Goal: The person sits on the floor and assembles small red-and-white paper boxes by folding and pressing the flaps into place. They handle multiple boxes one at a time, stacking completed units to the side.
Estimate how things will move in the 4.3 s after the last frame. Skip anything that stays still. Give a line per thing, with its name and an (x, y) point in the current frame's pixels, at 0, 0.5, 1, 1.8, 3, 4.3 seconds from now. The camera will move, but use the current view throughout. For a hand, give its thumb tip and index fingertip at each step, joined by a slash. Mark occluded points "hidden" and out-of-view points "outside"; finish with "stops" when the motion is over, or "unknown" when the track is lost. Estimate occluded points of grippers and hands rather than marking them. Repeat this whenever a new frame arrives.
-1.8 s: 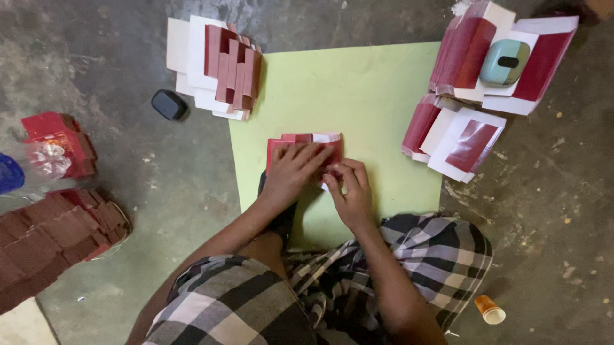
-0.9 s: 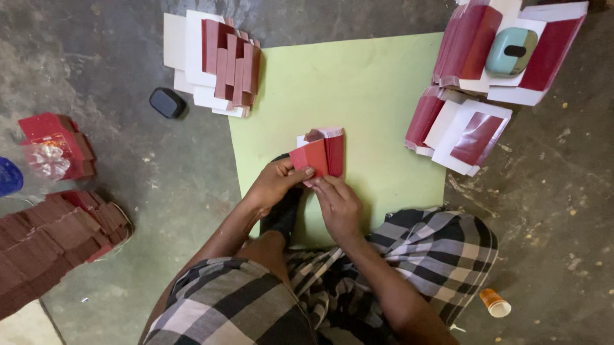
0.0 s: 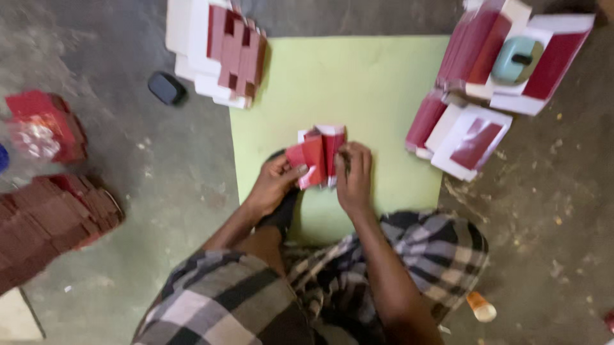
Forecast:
small bundle of red-and-white box blanks: (319, 155) (325, 165) (323, 157) (325, 167) stops
left hand: (305, 171)/(310, 160) (308, 176)/(314, 168) (310, 174)/(316, 165) (308, 177)/(316, 168) (309, 180)/(315, 174) (309, 181)/(317, 173)
right hand: (333, 168)/(339, 154) (330, 169)/(360, 140) (331, 164)/(365, 136) (332, 166)/(365, 138) (327, 170)/(368, 137) (328, 174)/(365, 141)

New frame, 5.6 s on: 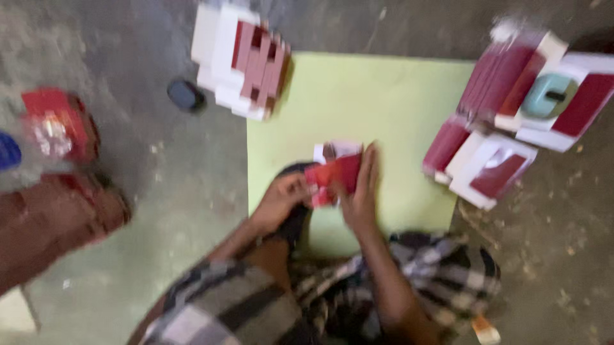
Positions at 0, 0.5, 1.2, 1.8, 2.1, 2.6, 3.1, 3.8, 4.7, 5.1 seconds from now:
small bundle of red-and-white box blanks: (335, 172) (332, 163) (333, 169) (329, 169) (333, 179) (333, 170) (331, 159) stops
left hand: (315, 184)/(317, 182) (313, 186)/(315, 187) (309, 182)/(309, 184) (309, 186)/(313, 185) (309, 187)/(312, 186) (306, 182)/(310, 182) (304, 183)/(308, 183) (306, 176)/(308, 178) stops
right hand: (341, 169)/(375, 141) (334, 177)/(380, 148) (335, 170)/(385, 142) (328, 182)/(377, 150) (330, 178)/(379, 148) (327, 176)/(377, 143) (327, 175)/(377, 140) stops

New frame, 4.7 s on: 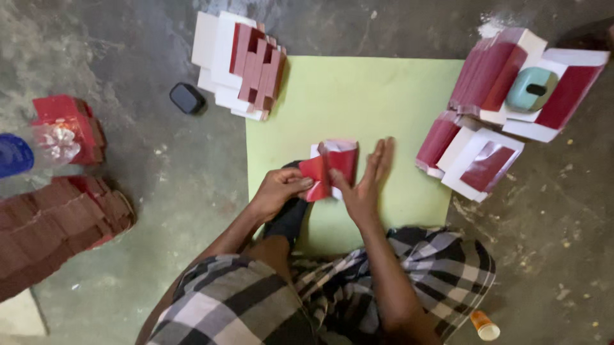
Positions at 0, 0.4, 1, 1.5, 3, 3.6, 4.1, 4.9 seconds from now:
small bundle of red-and-white box blanks: (330, 170) (334, 169) (336, 174) (343, 166) (343, 178) (322, 174) (336, 175) (338, 176)
left hand: (309, 188)/(313, 189) (309, 185)/(312, 187) (312, 178)/(314, 178) (343, 195)/(357, 149) (338, 185)/(344, 145) (325, 177)/(317, 170) (322, 173)/(317, 164) (333, 174)/(333, 166)
right hand: (329, 181)/(376, 148) (329, 180)/(373, 146) (343, 176)/(375, 148) (352, 184)/(353, 178) (366, 182)/(366, 171) (359, 185)/(335, 190) (353, 179)/(361, 166) (349, 181)/(357, 166)

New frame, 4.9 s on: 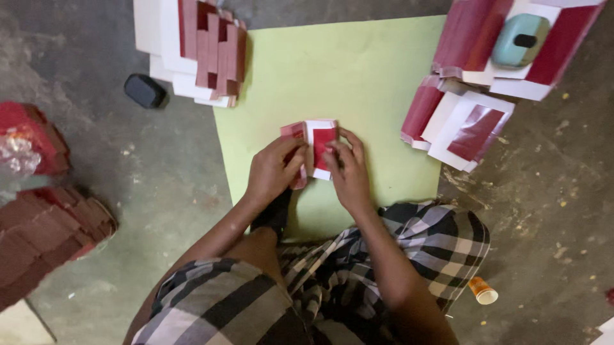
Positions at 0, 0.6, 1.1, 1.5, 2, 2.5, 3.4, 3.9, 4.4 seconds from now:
small bundle of red-and-white box blanks: (313, 150) (313, 144) (313, 146) (318, 144) (297, 131) (299, 147) (298, 141) (307, 124) (303, 143)
left hand: (306, 150)/(305, 140) (302, 148)/(306, 135) (304, 152)/(299, 124) (314, 161)/(314, 144) (281, 142)/(286, 118) (284, 148)/(285, 129) (282, 150)/(287, 131) (294, 119)/(291, 120) (281, 134)/(281, 130)
right hand: (326, 154)/(333, 137) (333, 149)/(343, 131) (332, 146)/(340, 131) (333, 141)/(337, 125) (306, 147)/(321, 118) (302, 148)/(308, 124) (311, 149)/(305, 127) (319, 135)/(320, 123) (331, 150)/(322, 148)

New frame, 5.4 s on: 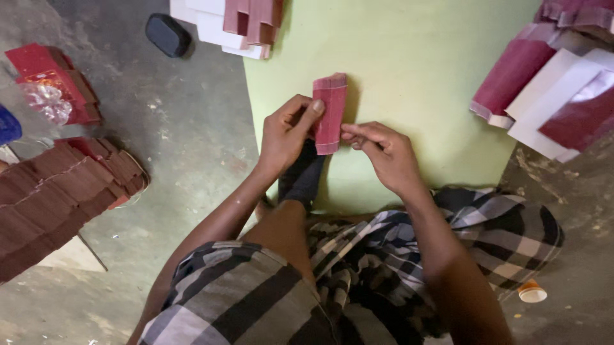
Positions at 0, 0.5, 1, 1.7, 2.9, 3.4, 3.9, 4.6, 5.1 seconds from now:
medium stack of red-and-white box blanks: (552, 96) (552, 96) (527, 105) (512, 105) hidden hidden hidden hidden hidden
large stack of red-and-white box blanks: (579, 15) (579, 15) (579, 15) (579, 15) (579, 15) (579, 15) (579, 15) (559, 1) (549, 4)
teal case with black clasp: outside outside outside outside outside outside outside (580, 5) (571, 10)
left hand: (320, 107)/(322, 114) (453, 101)/(453, 67) (530, 108)/(504, 53) (502, 103)/(477, 72) unknown
right hand: (361, 139)/(346, 125) outside (612, 129)/(572, 113) (575, 119)/(559, 106) outside outside (316, 16)/(306, 13) outside outside

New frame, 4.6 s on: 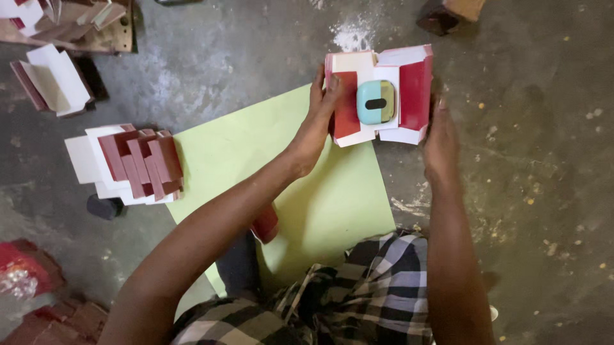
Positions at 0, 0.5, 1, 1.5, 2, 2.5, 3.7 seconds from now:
large stack of red-and-white box blanks: (378, 98) (373, 101) (372, 102) (370, 103) (372, 99) (327, 90) (123, 70)
teal case with black clasp: (376, 103) (371, 107) (366, 109) (362, 108) (366, 106) (318, 101) (118, 71)
left hand: (335, 83)/(321, 67) (347, 94)/(341, 74) (341, 90)/(347, 77) (336, 90)/(344, 79) (338, 90)/(336, 74) (270, 87)/(287, 70) (21, 71)/(58, 54)
right hand: (448, 103)/(437, 99) (435, 83)/(410, 83) (433, 78)/(409, 78) (436, 80)/(410, 78) (432, 74)/(407, 72) (375, 73)/(351, 65) (220, 32)/(214, 43)

